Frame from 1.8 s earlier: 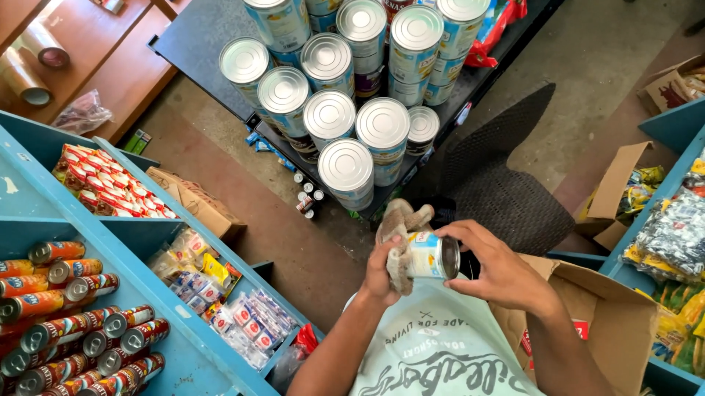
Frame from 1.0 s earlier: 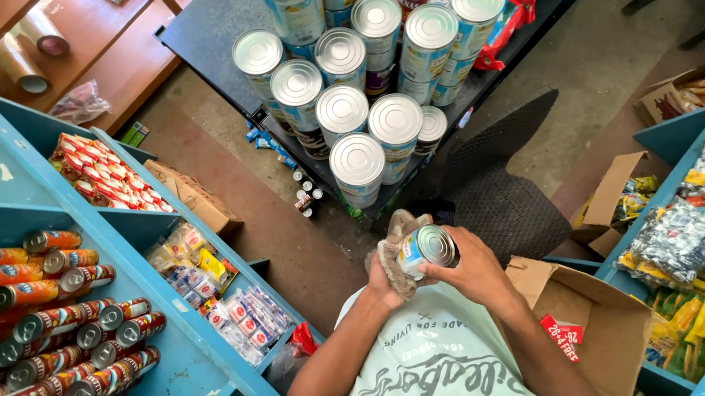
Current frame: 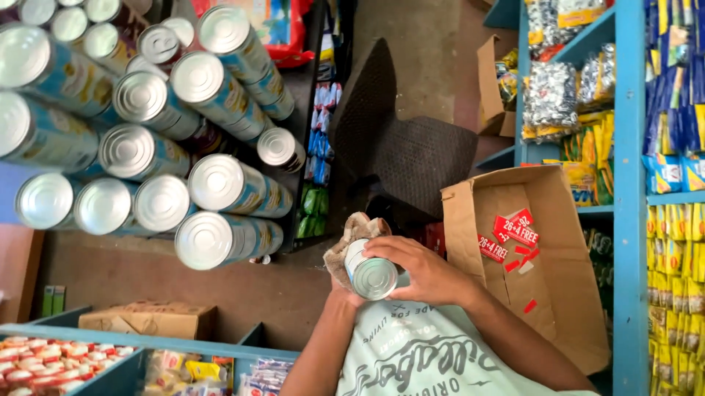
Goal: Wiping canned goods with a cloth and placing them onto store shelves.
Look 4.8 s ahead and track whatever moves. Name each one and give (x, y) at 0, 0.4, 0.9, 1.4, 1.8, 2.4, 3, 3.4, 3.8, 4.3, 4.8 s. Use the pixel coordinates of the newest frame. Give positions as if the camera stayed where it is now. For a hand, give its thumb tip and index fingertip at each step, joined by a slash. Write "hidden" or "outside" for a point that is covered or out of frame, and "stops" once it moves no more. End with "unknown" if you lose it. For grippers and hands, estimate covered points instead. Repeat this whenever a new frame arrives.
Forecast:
blue and white Doreen milk can: (370, 271) (357, 277) (356, 297) (395, 314) (381, 377) outside outside outside outside outside outside
beige striped cloth: (351, 244) (330, 258) (319, 306) (380, 348) outside outside outside outside outside outside outside
left hand: (344, 226)/(372, 215) (311, 249)/(330, 247) (301, 305)/(309, 289) (357, 364)/(350, 348) outside outside outside outside outside outside outside
right hand: (386, 297)/(366, 255) (375, 301)/(340, 263) (383, 294)/(333, 304) (410, 285)/(376, 325) (403, 335)/(353, 379) outside outside outside outside outside outside

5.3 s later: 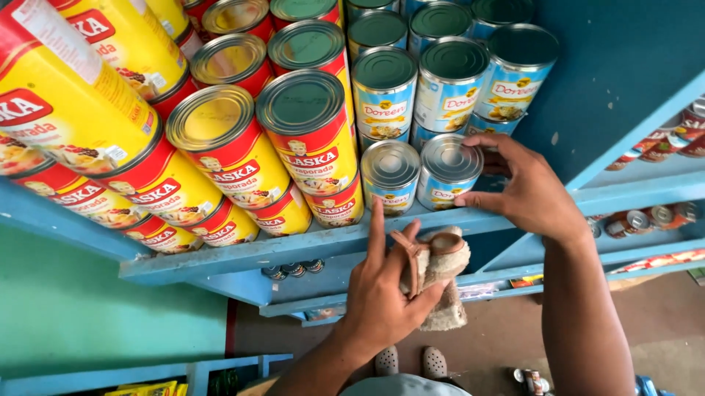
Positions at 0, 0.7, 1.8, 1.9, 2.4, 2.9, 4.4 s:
beige striped cloth: (436, 275) (427, 353) outside outside outside outside outside
left hand: (440, 285)/(420, 235) (434, 361)/(435, 322) outside outside outside outside outside
right hand: (461, 208)/(466, 145) (454, 202)/(466, 151) outside outside outside outside outside

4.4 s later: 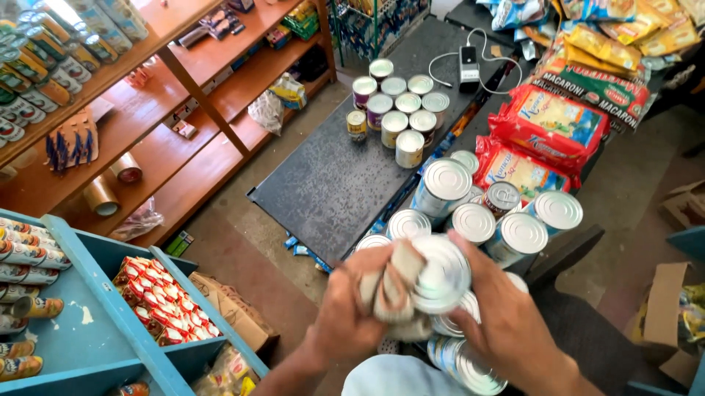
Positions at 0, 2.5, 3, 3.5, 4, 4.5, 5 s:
beige striped cloth: (393, 290) outside outside outside outside outside outside
blue and white Doreen milk can: (437, 275) hidden (622, 387) (632, 394) outside outside outside
left hand: (400, 308)/(399, 251) outside outside outside outside outside outside

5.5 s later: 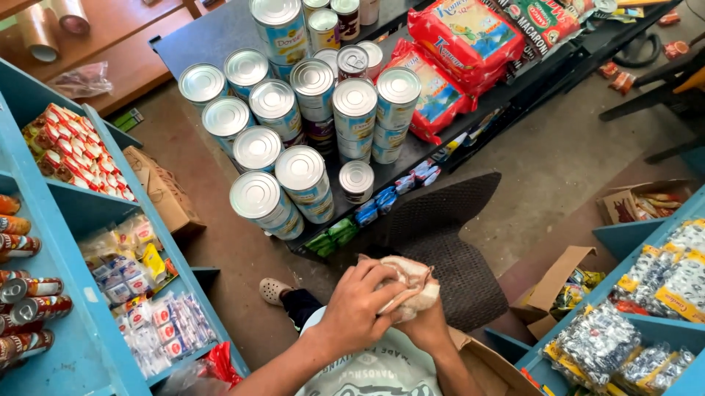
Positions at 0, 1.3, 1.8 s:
beige striped cloth: (409, 285) (399, 282) (361, 240)
blue and white Doreen milk can: (412, 299) (418, 271) (441, 270)
left hand: (400, 314)/(413, 288) (396, 304)/(397, 283) (283, 240)/(358, 216)
right hand: (393, 308)/(408, 261) (398, 300)/(422, 251) (419, 291)/(446, 246)

